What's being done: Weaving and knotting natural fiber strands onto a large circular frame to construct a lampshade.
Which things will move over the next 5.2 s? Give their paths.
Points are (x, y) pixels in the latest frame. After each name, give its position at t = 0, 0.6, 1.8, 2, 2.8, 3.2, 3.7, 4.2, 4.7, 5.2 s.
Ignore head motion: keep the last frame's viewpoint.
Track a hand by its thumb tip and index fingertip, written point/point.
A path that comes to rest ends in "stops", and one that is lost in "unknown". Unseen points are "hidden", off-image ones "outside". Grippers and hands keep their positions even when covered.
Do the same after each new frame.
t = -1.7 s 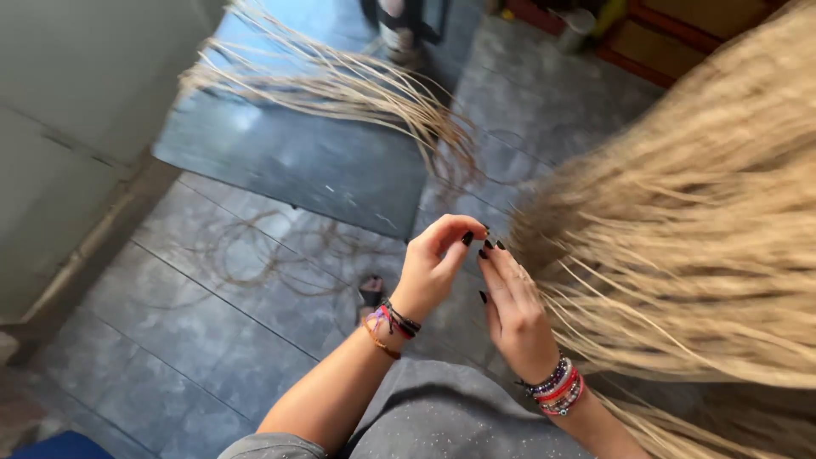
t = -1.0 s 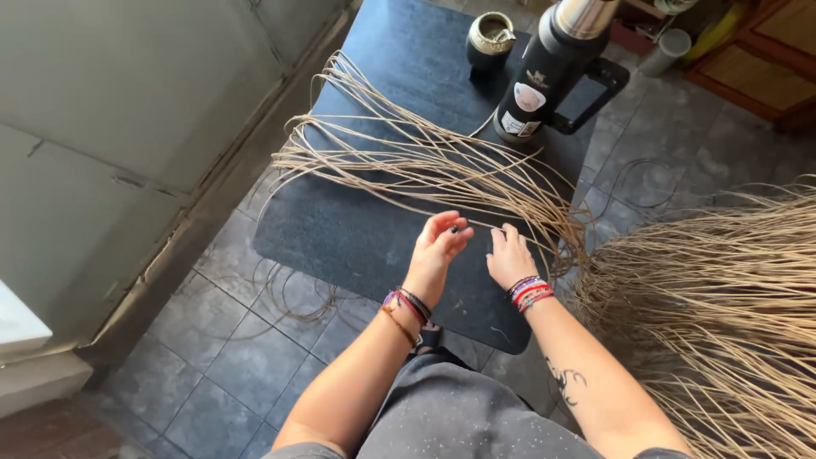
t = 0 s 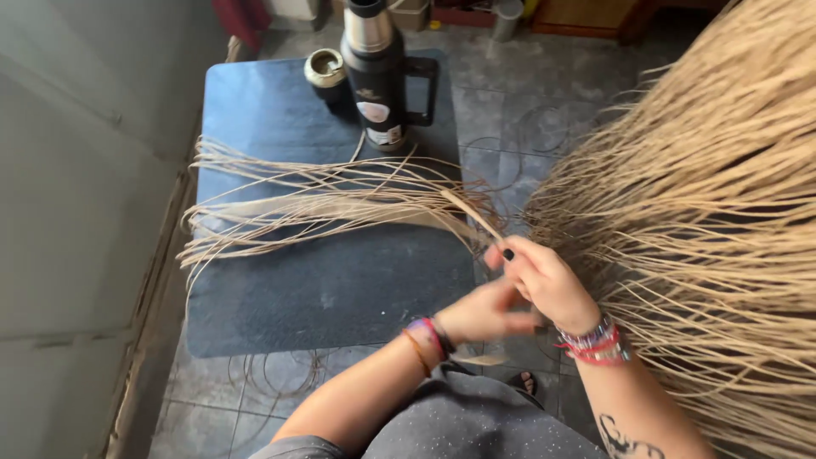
tan fiber strand: (478, 219) (658, 360) outside outside outside outside outside outside outside outside
left hand: (541, 312)/(533, 301) (670, 317)/(682, 327) outside outside outside outside outside outside outside outside
right hand: (508, 264)/(489, 251) (694, 407)/(678, 421) outside outside outside outside outside outside outside outside

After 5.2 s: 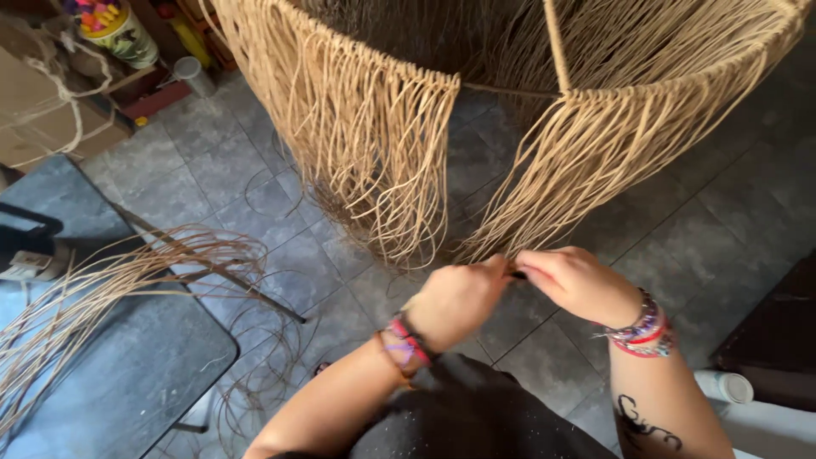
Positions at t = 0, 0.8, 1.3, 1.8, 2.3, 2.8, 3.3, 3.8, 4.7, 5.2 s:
tan fiber strand: (513, 265) (499, 203) (501, 88) (498, 117) (510, 118) (508, 119) (513, 126) (492, 105) (501, 120) (500, 124)
left hand: (499, 287)/(496, 269) (435, 192)/(453, 189) (469, 182)/(484, 173) (489, 137)/(487, 140) (515, 132)/(520, 129) (476, 106)/(488, 102) (470, 100)/(477, 99) (480, 114)/(489, 78) (470, 104)/(485, 91) (490, 108)/(493, 103)
right hand: (531, 273)/(511, 266) (571, 226)/(562, 227) (593, 90)/(566, 80) (508, 128)/(509, 89) (518, 176)/(513, 162) (522, 148)/(511, 150) (516, 164)/(505, 164) (510, 158)/(500, 161) (508, 165)/(494, 157) (506, 170)/(497, 158)

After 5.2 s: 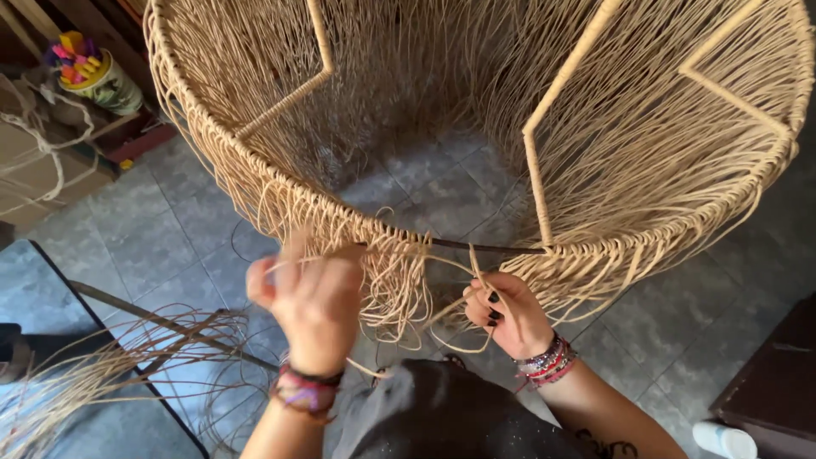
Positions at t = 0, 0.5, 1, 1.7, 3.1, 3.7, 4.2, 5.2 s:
tan fiber strand: (474, 264) (481, 266) (434, 322) (457, 253) (437, 251) hidden hidden hidden
left hand: (460, 265)/(464, 261) (332, 280)/(331, 264) (477, 293)/(489, 259) (437, 199)/(444, 198) (409, 322)/(428, 284) outside/(232, 440) outside outside
right hand: (484, 298)/(473, 286) (489, 298)/(477, 283) (482, 291)/(462, 280) (474, 297)/(452, 303) (440, 256)/(471, 247) (282, 441)/(252, 439) outside outside

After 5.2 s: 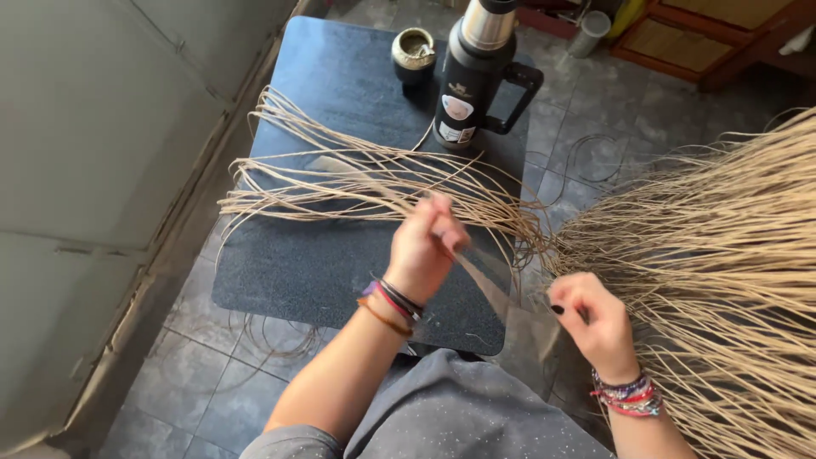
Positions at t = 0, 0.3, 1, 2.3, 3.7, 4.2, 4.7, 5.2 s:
tan fiber strand: (491, 291) (460, 239) (485, 266) (458, 263) outside outside outside outside
left hand: (443, 205)/(450, 221) (540, 325)/(533, 313) (415, 211)/(428, 192) (414, 226)/(447, 234) outside outside outside outside
right hand: (554, 300)/(561, 313) (511, 267)/(486, 258) (543, 306)/(537, 303) (508, 287)/(486, 294) outside outside outside outside

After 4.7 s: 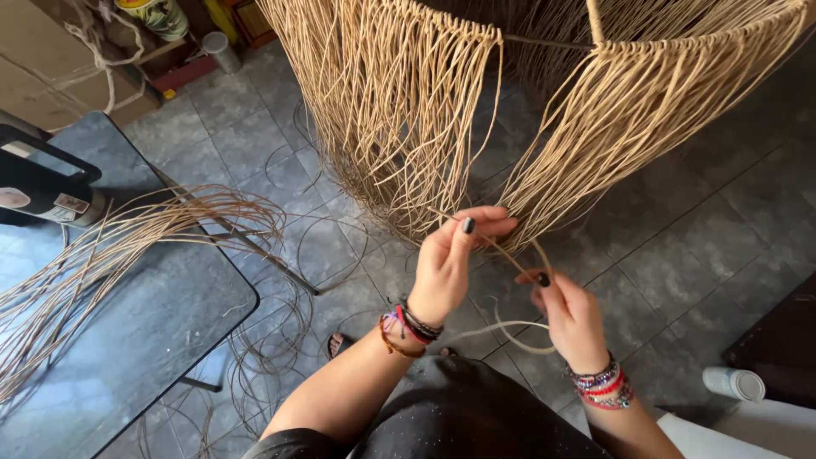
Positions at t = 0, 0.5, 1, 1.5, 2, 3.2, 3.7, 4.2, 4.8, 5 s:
tan fiber strand: (513, 261) (533, 260) (514, 254) (550, 272) (556, 274) (537, 265) (537, 249) (536, 218) (566, 136) (543, 20)
left hand: (475, 224)/(508, 213) (544, 273)/(579, 267) (442, 200)/(467, 203) (508, 265)/(516, 265) (511, 270)/(517, 269) (468, 290)/(474, 260) (480, 262)/(486, 251) (512, 219)/(513, 216) (514, 133)/(526, 94) (525, 119)/(541, 99)
right hand: (543, 275)/(523, 281) (528, 286)/(511, 317) (568, 293)/(558, 290) (597, 290)/(581, 284) (598, 282)/(586, 291) (598, 276)/(587, 280) (595, 259)/(584, 263) (565, 220)/(564, 233) (624, 122)/(595, 112) (618, 23)/(597, 6)

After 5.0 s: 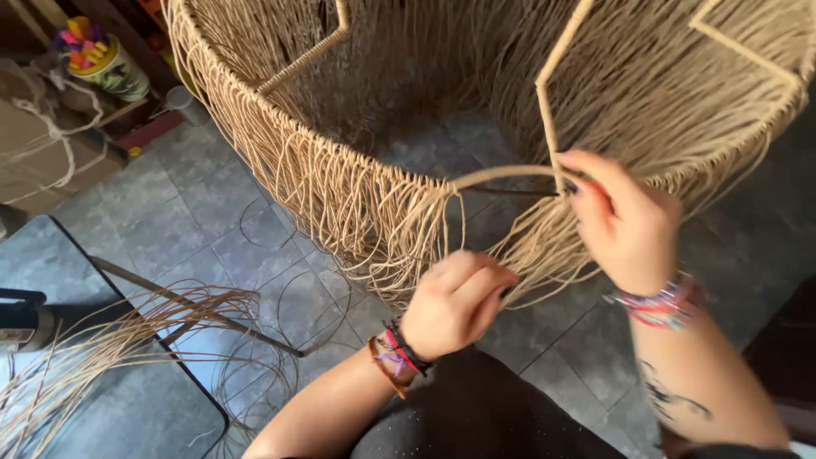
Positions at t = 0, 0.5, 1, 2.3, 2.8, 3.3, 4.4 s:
tan fiber strand: (504, 172) (505, 196) (524, 213) (508, 214) (513, 219) (518, 212) (506, 216)
left hand: (494, 281)/(509, 263) (489, 225)/(489, 222) (512, 220)/(515, 218) (419, 250)/(440, 216) (458, 214)/(468, 205) (448, 194)/(456, 200) (472, 217)/(490, 211)
right hand: (584, 181)/(560, 165) (519, 223)/(520, 179) (522, 246)/(531, 249) (518, 254)/(505, 243) (516, 257)/(503, 251) (517, 247)/(501, 246) (517, 254)/(498, 253)

